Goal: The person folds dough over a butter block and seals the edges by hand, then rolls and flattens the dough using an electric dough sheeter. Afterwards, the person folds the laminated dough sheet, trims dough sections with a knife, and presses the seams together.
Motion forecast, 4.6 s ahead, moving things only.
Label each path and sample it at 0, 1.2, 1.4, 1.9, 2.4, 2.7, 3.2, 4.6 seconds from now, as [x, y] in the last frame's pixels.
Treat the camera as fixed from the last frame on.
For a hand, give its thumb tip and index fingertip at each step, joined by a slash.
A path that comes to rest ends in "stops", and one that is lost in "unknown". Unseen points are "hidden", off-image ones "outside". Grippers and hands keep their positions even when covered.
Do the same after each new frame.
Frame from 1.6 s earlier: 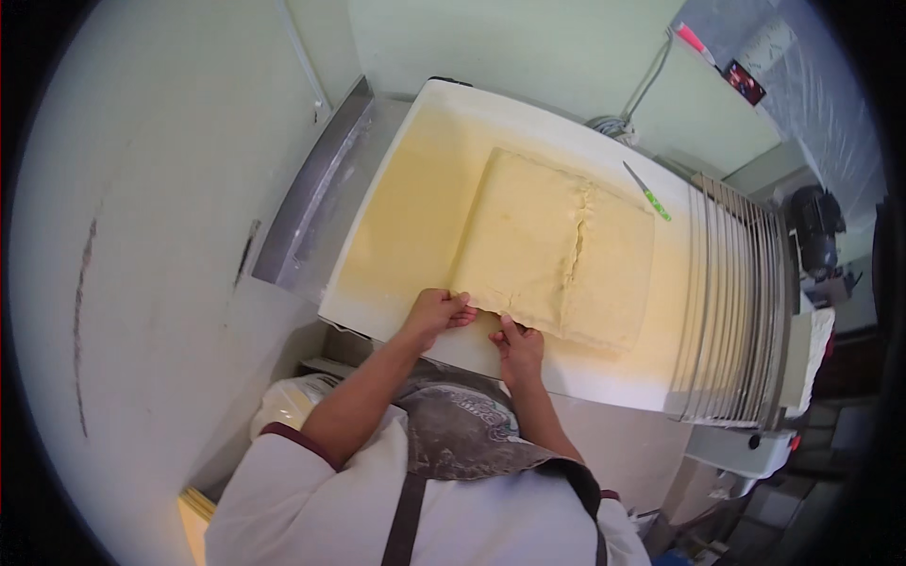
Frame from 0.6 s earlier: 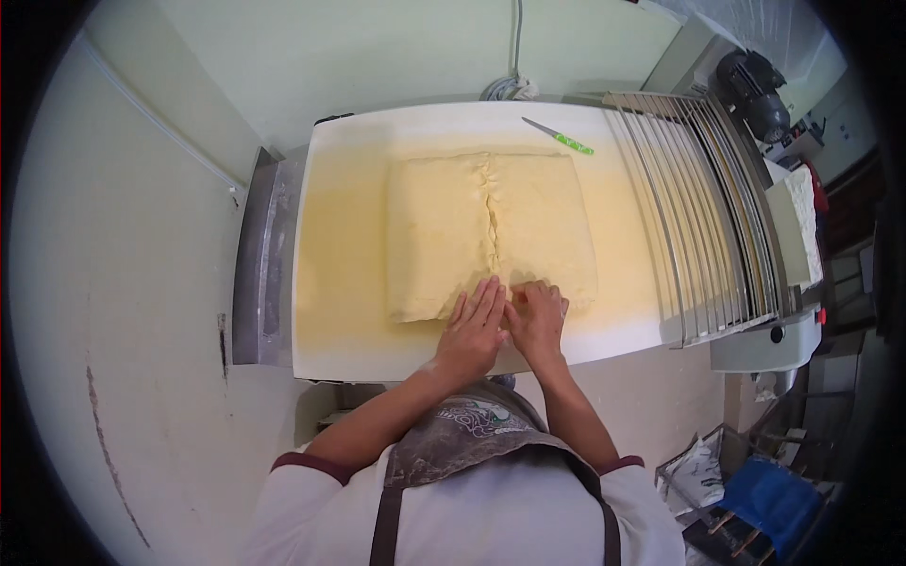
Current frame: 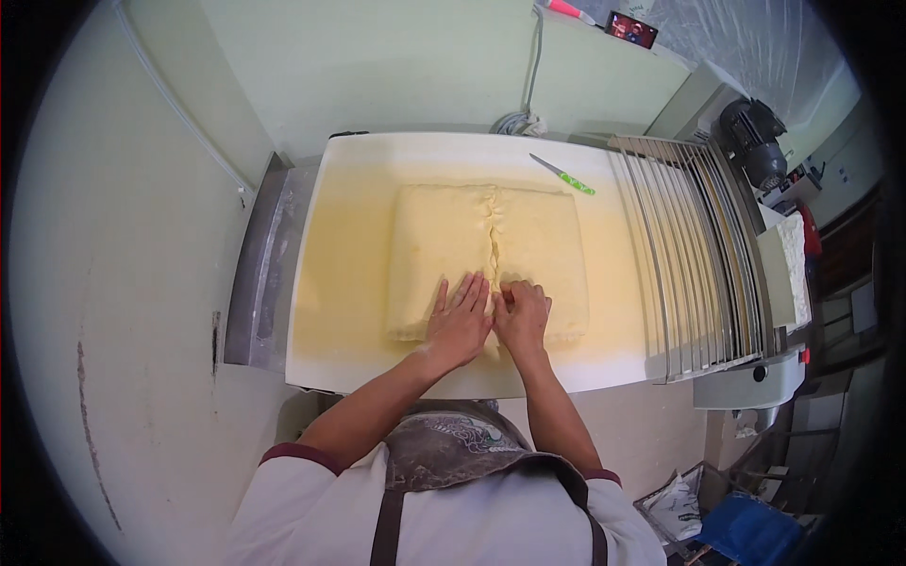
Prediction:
green-handled knife: [563, 175] [563, 175] [563, 175] [563, 175] [563, 175] [563, 175] [563, 175] [568, 213]
left hand: [487, 314]/[483, 279] [440, 202]/[446, 182] [381, 204]/[375, 182] [374, 228]/[362, 205] unknown
right hand: [493, 295]/[506, 285] [489, 248]/[499, 245] [495, 244]/[501, 244] [494, 229]/[502, 227] [501, 213]/[508, 211] [504, 207]/[508, 209] [520, 196]/[520, 193] [574, 226]/[575, 212]

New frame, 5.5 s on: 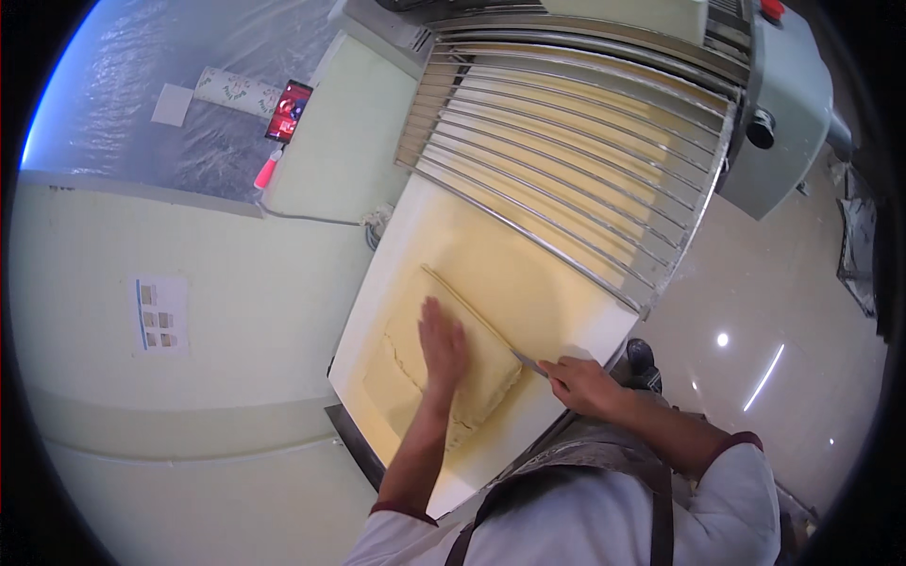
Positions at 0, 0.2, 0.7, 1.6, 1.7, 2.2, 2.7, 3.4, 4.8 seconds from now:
folded yellow dough slab: [442, 361] [442, 361] [442, 361] [442, 361] [442, 361] [442, 361] [442, 361] [438, 349] [465, 350]
green-handled knife: [542, 371] [576, 412] [381, 420] [388, 394] [395, 414] [477, 492] [588, 379] [689, 228] hidden
left hand: [453, 319]/[428, 296] [468, 352]/[448, 327] [374, 406]/[384, 408] [392, 383]/[386, 374] [398, 401]/[389, 391] [485, 482]/[475, 471] [575, 356]/[569, 350] [418, 390]/[398, 385] [380, 384]/[377, 382]
right hand: [554, 378]/[544, 364] [584, 412]/[573, 394] [488, 424]/[486, 399] [470, 415]/[473, 390] [474, 417]/[477, 392] [500, 432]/[494, 412] [610, 384]/[601, 392] [688, 226]/[695, 216] unknown

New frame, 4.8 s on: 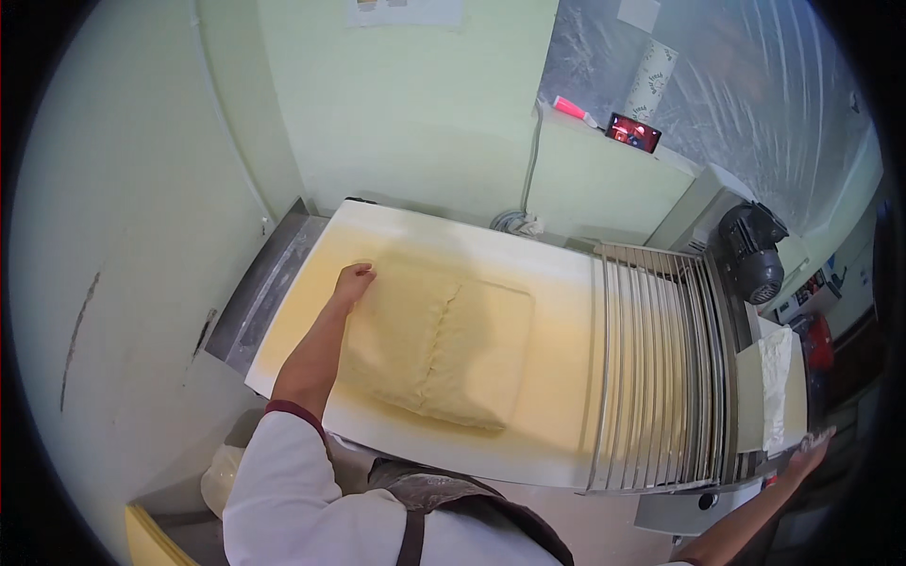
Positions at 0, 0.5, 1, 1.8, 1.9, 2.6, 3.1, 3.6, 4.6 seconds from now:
folded yellow dough slab: [436, 344] [450, 344] [441, 337] [440, 342] [440, 342] [441, 339] [477, 333] [489, 360] [483, 344]
left hand: [373, 270]/[369, 263] [392, 268]/[390, 252] [359, 343]/[359, 316] [393, 341]/[392, 307] [380, 340]/[375, 305] [395, 281]/[393, 271] [484, 258]/[486, 252] [455, 270]/[446, 276] [439, 287]/[437, 274]
right hand: [832, 430]/[829, 421] [539, 432]/[538, 421] [467, 426]/[467, 423] [617, 458]/[609, 452] [605, 410]/[602, 402] [517, 317]/[521, 303] [535, 361]/[522, 357] [564, 315]/[574, 314] [440, 272]/[459, 247]

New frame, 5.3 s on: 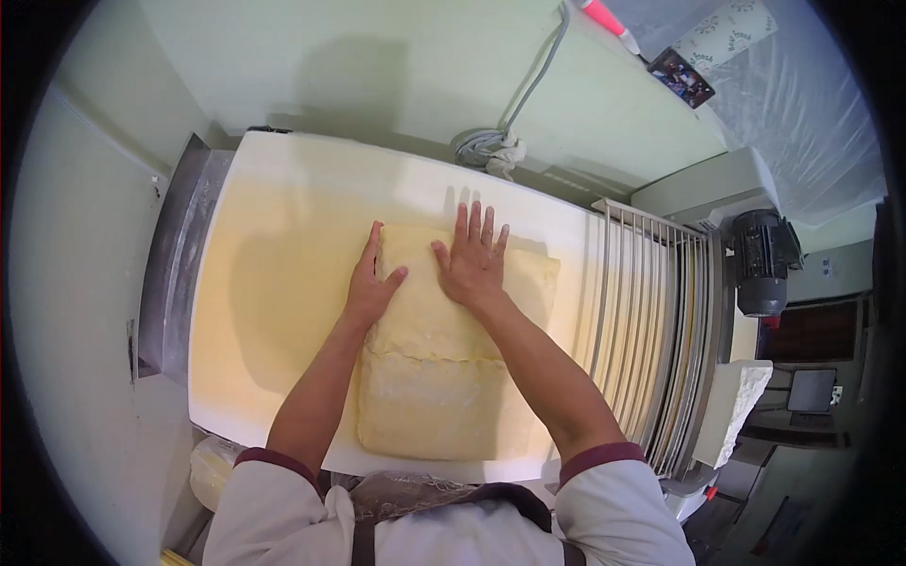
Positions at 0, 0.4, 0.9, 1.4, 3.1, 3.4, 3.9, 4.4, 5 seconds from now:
left hand: [404, 266]/[377, 219] [403, 266]/[379, 217] [357, 297]/[338, 268] [391, 391]/[376, 376] [379, 414]/[369, 393] [441, 338]/[442, 299] [476, 342]/[485, 300] [510, 339]/[521, 300] [536, 367]/[546, 323]
right hand: [440, 240]/[468, 203] [478, 240]/[510, 208] [528, 250]/[559, 226] [510, 398]/[539, 378] [386, 391]/[423, 339] [383, 313]/[409, 265] [426, 313]/[457, 265] [476, 289]/[506, 253] [505, 337]/[530, 293]

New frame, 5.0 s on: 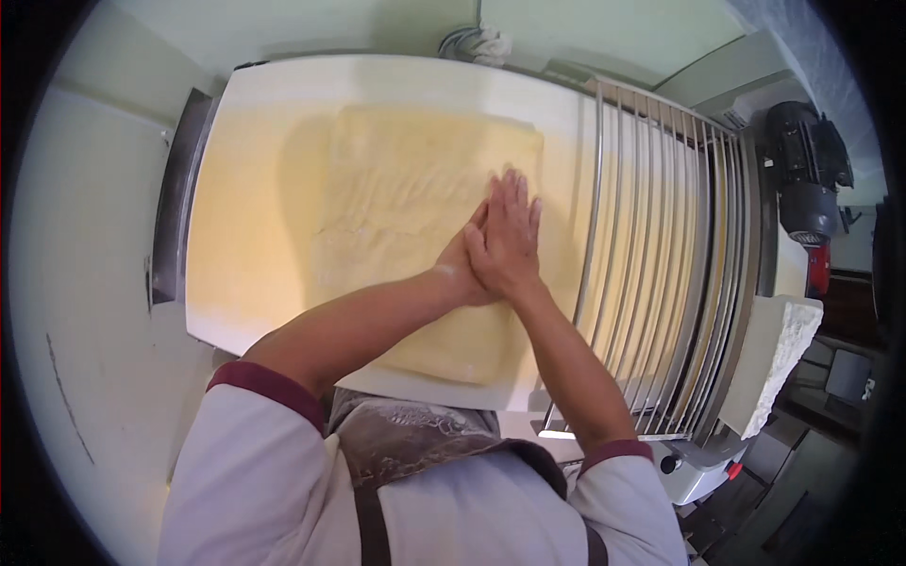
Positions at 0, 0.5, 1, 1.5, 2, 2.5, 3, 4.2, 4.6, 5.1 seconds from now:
folded yellow dough slab: [422, 238] [419, 247] [413, 243] [406, 235] [409, 242] [416, 243] [421, 247] [521, 366] stops
gray metal sheeter adjustment lever: hidden hidden hidden hidden hidden hidden hidden [656, 452] [642, 446] [639, 465]
left hand: [518, 267]/[529, 214] [523, 304]/[522, 235] unknown
right hand: [474, 225]/[502, 174] [462, 269]/[487, 215] [406, 237]/[426, 180] [366, 220]/[388, 161] [325, 190]/[346, 136] [342, 270]/[361, 214] [496, 341]/[530, 299] [749, 398]/[739, 386] [746, 406]/[737, 405] [735, 416]/[731, 403]

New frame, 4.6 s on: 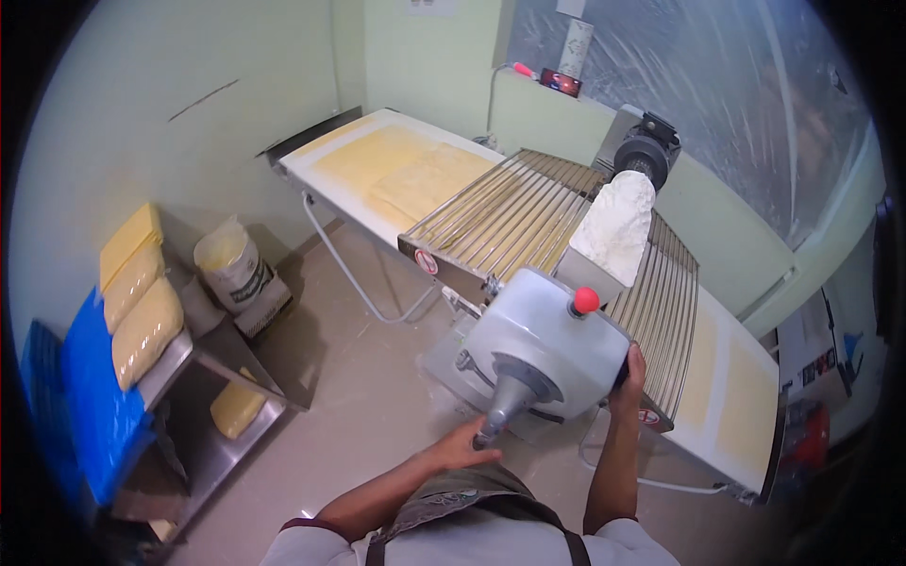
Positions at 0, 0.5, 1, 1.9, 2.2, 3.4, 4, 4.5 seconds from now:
gray metal sheeter adjustment lever: [498, 412] [484, 413] [468, 422] [512, 404] [515, 397] [500, 424] [500, 424] [492, 400]
left hand: [501, 442]/[500, 427] [499, 419]/[506, 431] [479, 425]/[489, 431] [532, 415]/[534, 425] [534, 413]/[534, 422] unknown
right hand: [635, 343]/[622, 345] [615, 342]/[607, 328] [552, 372]/[545, 337] [472, 279]/[483, 266] [478, 276]/[492, 269] [609, 350]/[615, 324] [614, 322]/[596, 326] [630, 319]/[611, 321]

